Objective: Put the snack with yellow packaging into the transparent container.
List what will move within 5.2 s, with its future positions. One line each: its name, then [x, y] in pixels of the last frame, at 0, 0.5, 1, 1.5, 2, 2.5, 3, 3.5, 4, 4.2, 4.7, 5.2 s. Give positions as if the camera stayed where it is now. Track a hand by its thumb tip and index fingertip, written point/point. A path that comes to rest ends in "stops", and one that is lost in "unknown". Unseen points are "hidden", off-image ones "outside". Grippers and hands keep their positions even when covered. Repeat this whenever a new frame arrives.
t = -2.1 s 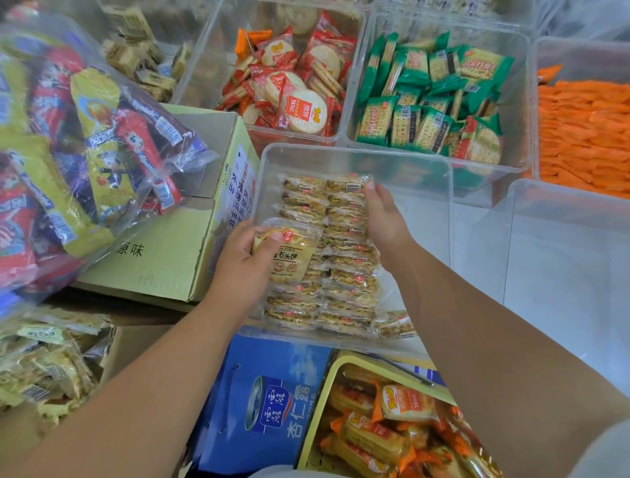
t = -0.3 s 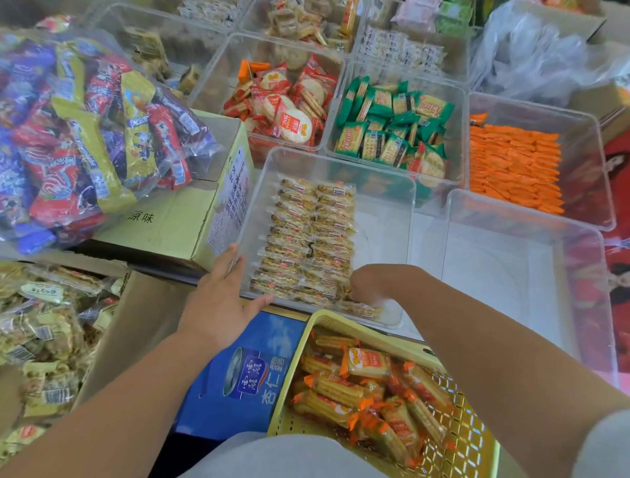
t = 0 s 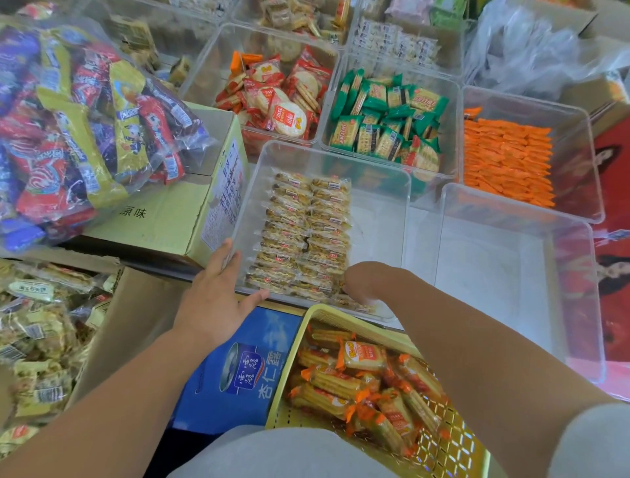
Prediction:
yellow wrapped cracker packet: hidden hidden hidden [18, 466] [18, 466] [18, 466] [33, 459] outside outside outside [17, 417] [297, 326]
yellow wrapped cracker packet: hidden hidden hidden [32, 388] [37, 402] [10, 458] [56, 447] [61, 477] outside outside outside [200, 317]
yellow wrapped cracker packet: hidden hidden hidden outside outside outside outside outside outside outside outside [236, 422]
left hand: [269, 289]/[238, 248] [254, 292]/[237, 256] [7, 428]/outside [23, 408]/[23, 346] [22, 412]/[35, 366] outside [29, 467]/[71, 404] outside/[93, 418] outside outside outside/[37, 398] [219, 328]/[235, 319]
right hand: [365, 288]/[365, 297] [346, 275]/[353, 289] [7, 450]/[37, 428] outside/[45, 435] [6, 451]/[63, 434] [14, 445]/[67, 427] [6, 440]/[62, 428] [8, 437]/[59, 431] outside/[18, 384] outside [95, 378]/[95, 365] [334, 325]/[312, 319]

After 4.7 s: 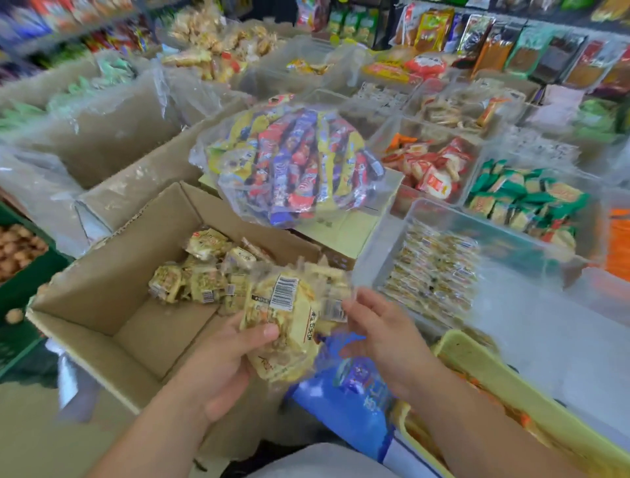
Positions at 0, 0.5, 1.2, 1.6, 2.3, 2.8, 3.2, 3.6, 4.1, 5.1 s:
yellow wrapped cracker packet: [327, 296] [478, 315] [522, 312] [490, 318] [479, 330] hidden hidden hidden [495, 327] [495, 327]
yellow wrapped cracker packet: [281, 307] [395, 292] [421, 289] [413, 291] [400, 287] [449, 304] [474, 309] [457, 325] [459, 317] [480, 314]
yellow wrapped cracker packet: [285, 355] [460, 340] [488, 324] [474, 327] [454, 320] [501, 323] [473, 319] [478, 328] [484, 328] [456, 313]
left hand: [290, 332]/[291, 306] [408, 302]/[404, 306] [427, 297]/[430, 302] [421, 303]/[415, 303] [403, 303]/[403, 299] [460, 335]/[438, 305] [413, 279]/[418, 293] [441, 314]/[425, 310] [463, 320]/[416, 302] [408, 304]/[408, 303]
right hand: [342, 300]/[330, 297] [489, 334]/[474, 320] [550, 327]/[519, 309] [511, 320]/[486, 308] [484, 332]/[485, 344] [460, 309]/[449, 301] [493, 325]/[486, 315] [479, 347]/[465, 322] [466, 358]/[454, 312] [500, 316]/[484, 314]

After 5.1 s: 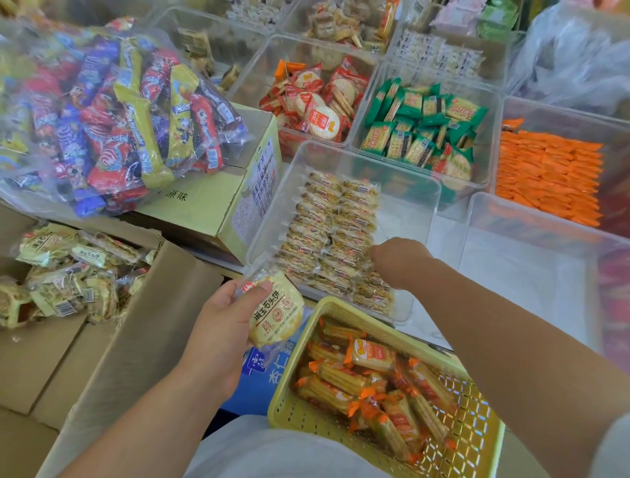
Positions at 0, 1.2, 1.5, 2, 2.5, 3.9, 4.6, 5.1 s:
yellow wrapped cracker packet: [273, 307] [319, 277] [391, 215] [387, 246] [383, 253] [393, 252] stops
yellow wrapped cracker packet: [57, 292] [57, 292] [57, 292] [57, 292] [57, 292] [57, 292] [57, 292] [71, 305]
yellow wrapped cracker packet: [10, 303] [10, 303] [10, 303] [10, 303] [10, 303] [10, 303] [21, 314] [51, 317]
left hand: [267, 284]/[270, 281] [323, 295]/[337, 270] [309, 267]/[299, 227] [277, 282]/[261, 274] [280, 288]/[270, 277] [22, 352]/[21, 316] [4, 316]/[18, 291] [54, 323]/[63, 298]
right hand: [394, 263]/[380, 262] [321, 261]/[308, 267] [394, 225]/[395, 216] [405, 244]/[392, 238] [400, 255]/[391, 253] [28, 357]/[55, 332] [57, 340]/[102, 332] [60, 336]/[106, 330]

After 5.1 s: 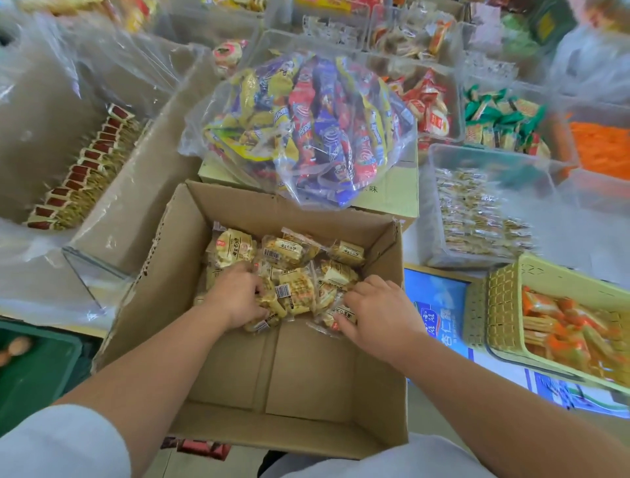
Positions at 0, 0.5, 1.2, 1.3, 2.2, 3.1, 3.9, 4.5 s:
yellow wrapped cracker packet: [296, 290] [301, 297] [318, 291] [343, 276] [583, 242] [614, 243] [524, 204] [505, 220]
yellow wrapped cracker packet: [266, 301] [288, 306] [299, 295] [323, 290] [526, 266] [555, 244] [461, 233] [453, 233]
yellow wrapped cracker packet: [254, 313] [277, 319] [297, 323] [324, 304] [552, 287] [579, 262] [474, 242] [465, 241]
left hand: [269, 315]/[262, 295] [284, 323]/[289, 257] [308, 322]/[304, 268] [329, 319]/[325, 261] [558, 280]/[546, 226] [577, 249]/[576, 219] [472, 222]/[459, 225] [461, 222]/[455, 219]
right hand: [335, 312]/[347, 307] [338, 310]/[354, 311] [345, 289]/[337, 284] [388, 261]/[369, 262] [591, 253]/[574, 226] [623, 217]/[575, 229] [542, 197]/[517, 197] [517, 223]/[513, 226]

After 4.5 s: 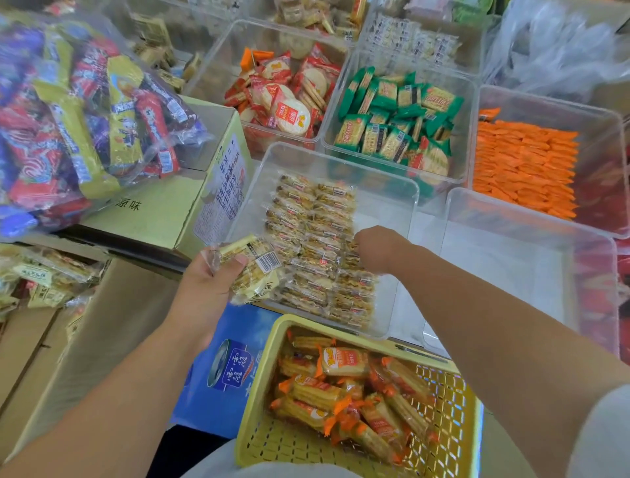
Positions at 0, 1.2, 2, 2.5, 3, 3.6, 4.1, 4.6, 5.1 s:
yellow wrapped cracker packet: [250, 267] [312, 318] [302, 307] [373, 225] [362, 237] [365, 238] stops
yellow wrapped cracker packet: [253, 281] [255, 420] [273, 385] [269, 286] [269, 282] [256, 281] [310, 324] [308, 335] [311, 329]
left hand: [242, 257]/[243, 251] [245, 295]/[265, 279] [271, 281]/[290, 288] [256, 273]/[257, 264] [256, 270]/[256, 263] [241, 266]/[238, 251] [275, 281]/[292, 280] [272, 296]/[276, 291] [280, 295]/[284, 281]
right hand: [373, 254]/[370, 257] [335, 304]/[324, 295] [332, 318]/[315, 287] [392, 220]/[372, 217] [379, 237]/[377, 242] [329, 255]/[328, 216] [329, 296]/[330, 306] [334, 312]/[327, 308] [333, 300]/[332, 293]

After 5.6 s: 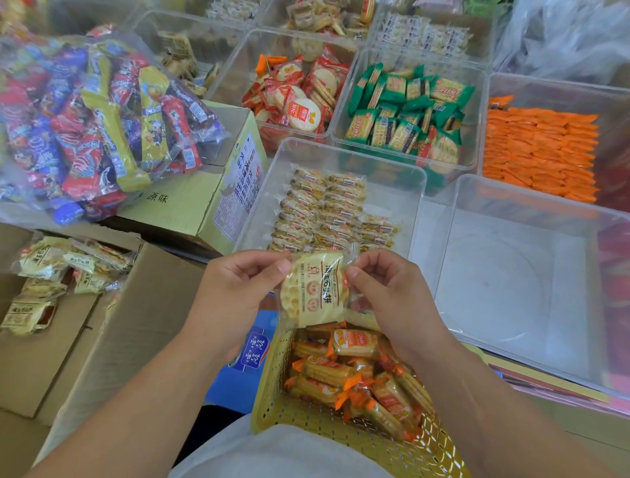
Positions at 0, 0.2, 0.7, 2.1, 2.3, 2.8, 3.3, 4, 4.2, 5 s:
yellow wrapped cracker packet: [315, 288] [315, 289] [309, 269] [371, 210] [370, 211] [358, 220] hidden hidden hidden hidden
bunch of yellow cracker packets: [43, 259] [43, 259] [43, 259] [43, 259] [43, 259] [43, 259] [43, 259] [47, 258] [47, 259] outside
left hand: [287, 263]/[292, 259] [273, 250]/[288, 264] [287, 242]/[294, 248] [298, 274]/[254, 227] [299, 273]/[255, 227] [182, 332]/[174, 307] outside [46, 254]/[56, 273] [54, 259]/[58, 274] outside
right hand: [347, 269]/[349, 273] [348, 269]/[351, 273] [368, 279]/[340, 254] [380, 209]/[383, 220] [379, 207]/[380, 221] [219, 268]/[231, 247] [16, 357]/[68, 342] [44, 345]/[88, 337] [45, 346]/[89, 342] outside

